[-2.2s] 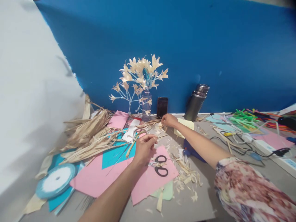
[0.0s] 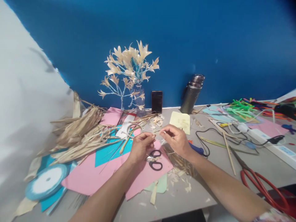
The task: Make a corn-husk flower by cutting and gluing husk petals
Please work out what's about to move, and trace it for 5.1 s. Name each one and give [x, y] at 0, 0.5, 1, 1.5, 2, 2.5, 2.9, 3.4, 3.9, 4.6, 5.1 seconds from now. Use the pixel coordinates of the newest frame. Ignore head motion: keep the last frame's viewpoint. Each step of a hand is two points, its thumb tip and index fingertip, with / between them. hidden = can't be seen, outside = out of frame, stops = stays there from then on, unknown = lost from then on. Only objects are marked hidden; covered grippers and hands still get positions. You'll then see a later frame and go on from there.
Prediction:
blue hot glue gun: [196, 149] [196, 149] [196, 149] [196, 149] [196, 149] [196, 149] [196, 149] [196, 149] [196, 149] [186, 141] [186, 141]
partly made corn-husk flower: [154, 136] [154, 137] [155, 138] [155, 137] [157, 138] [157, 137] [156, 138] [156, 142] [157, 142] [153, 140] [174, 129]
left hand: [157, 136]/[153, 139] [158, 137]/[154, 139] [158, 137]/[154, 140] [158, 138]/[155, 140] [160, 140]/[157, 141] [160, 139]/[157, 140] [159, 138]/[158, 140] [160, 139]/[161, 141] [160, 139]/[162, 142] [157, 138]/[157, 139] [178, 132]/[173, 131]
right hand: [161, 133]/[161, 136] [160, 135]/[160, 137] [160, 135]/[160, 137] [160, 136]/[160, 137] [161, 135]/[161, 137] [160, 135]/[161, 137] [160, 137]/[161, 138] [163, 139]/[161, 141] [163, 140]/[161, 142] [184, 139]/[188, 140] [187, 149]/[190, 144]

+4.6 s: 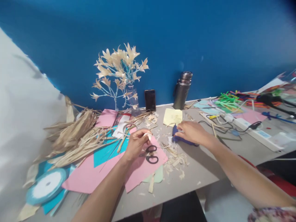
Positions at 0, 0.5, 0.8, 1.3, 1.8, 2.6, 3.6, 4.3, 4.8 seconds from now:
blue hot glue gun: [177, 134] [178, 134] [187, 129] [188, 131] [184, 136] stops
partly made corn-husk flower: [148, 136] [166, 124] [170, 124] [159, 128] [155, 132] [154, 132] stops
left hand: [151, 133]/[151, 135] [170, 126]/[166, 126] [173, 124]/[168, 125] [163, 127]/[161, 129] [159, 130]/[158, 130] stops
right hand: [177, 133]/[180, 133] [180, 141]/[183, 137] [187, 134]/[187, 132] [187, 141]/[182, 137] [182, 147]/[179, 143] [182, 145]/[183, 145] stops

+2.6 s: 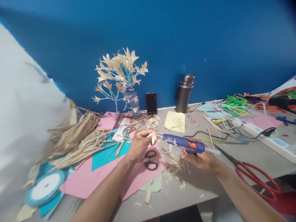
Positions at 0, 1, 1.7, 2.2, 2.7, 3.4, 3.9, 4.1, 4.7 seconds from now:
blue hot glue gun: [183, 143] [181, 143] [182, 143] [182, 144] [181, 143] [181, 143] [180, 129] [178, 129] [176, 132]
partly made corn-husk flower: [153, 138] [151, 138] [152, 138] [152, 139] [152, 138] [151, 139] [155, 146] [169, 160] [174, 165]
left hand: [157, 136]/[156, 138] [157, 136]/[157, 137] [157, 135]/[157, 137] [157, 136]/[157, 137] [158, 136]/[157, 137] [158, 137]/[157, 137] [164, 144]/[163, 145] [177, 158]/[176, 161] [179, 160]/[181, 163]
right hand: [181, 153]/[183, 153] [180, 153]/[181, 153] [179, 153]/[182, 153] [180, 154]/[183, 154] [180, 154]/[182, 154] [181, 152]/[185, 157] [179, 137]/[182, 132] [178, 138]/[178, 132] [179, 140]/[177, 137]

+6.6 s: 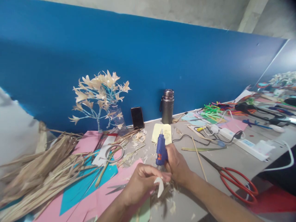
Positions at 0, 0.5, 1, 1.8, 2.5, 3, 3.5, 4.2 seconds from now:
blue hot glue gun: [161, 149] [161, 150] [161, 150] [161, 151] [176, 149] [169, 159] stops
partly made corn-husk flower: [160, 186] [160, 186] [160, 185] [159, 185] [141, 158] [140, 159] stops
left hand: [164, 179]/[164, 181] [165, 179]/[165, 181] [164, 179]/[164, 181] [164, 179]/[163, 182] [143, 152]/[144, 154] [145, 158]/[145, 156] stops
right hand: [165, 158]/[162, 152] [165, 158]/[161, 152] [166, 160]/[162, 153] [165, 160]/[162, 154] [182, 156]/[171, 159] [176, 169]/[165, 172] [174, 170]/[166, 172] [173, 172]/[169, 177]

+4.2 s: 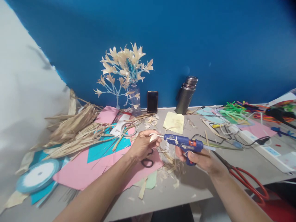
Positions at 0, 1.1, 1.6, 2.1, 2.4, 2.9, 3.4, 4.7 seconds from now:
blue hot glue gun: [183, 143] [182, 144] [182, 145] [183, 140] [183, 139] [201, 147] stops
partly made corn-husk flower: [154, 138] [153, 138] [153, 138] [153, 138] [149, 143] [160, 146] [166, 149] [170, 142]
left hand: [161, 137]/[158, 137] [160, 137]/[157, 137] [159, 137]/[157, 136] [160, 137]/[158, 138] [157, 143]/[157, 143] [166, 144]/[165, 145] [167, 146]/[169, 149] [167, 145]/[166, 146]

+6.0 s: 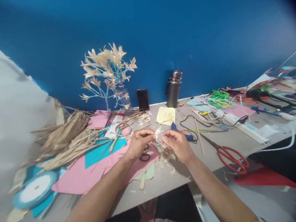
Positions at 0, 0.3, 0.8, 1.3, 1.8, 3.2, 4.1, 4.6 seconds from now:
blue hot glue gun: [183, 133] [183, 133] [183, 133] [183, 133] [183, 133] [185, 133] [177, 142] [177, 142]
partly made corn-husk flower: [158, 132] [159, 132] [160, 133] [160, 132] [159, 130] [151, 128] [154, 132] [155, 132]
left hand: [157, 137]/[156, 138] [159, 137]/[157, 139] [160, 136]/[158, 139] [160, 136]/[159, 138] [158, 135]/[156, 137] [153, 133]/[150, 135] [156, 135]/[154, 136] [156, 135]/[154, 136]
right hand: [161, 137]/[162, 141] [158, 138]/[159, 137] [162, 138]/[164, 138] [161, 137]/[161, 140] [169, 133]/[168, 135] [185, 144]/[180, 137] [180, 157]/[172, 147] [181, 157]/[175, 148]

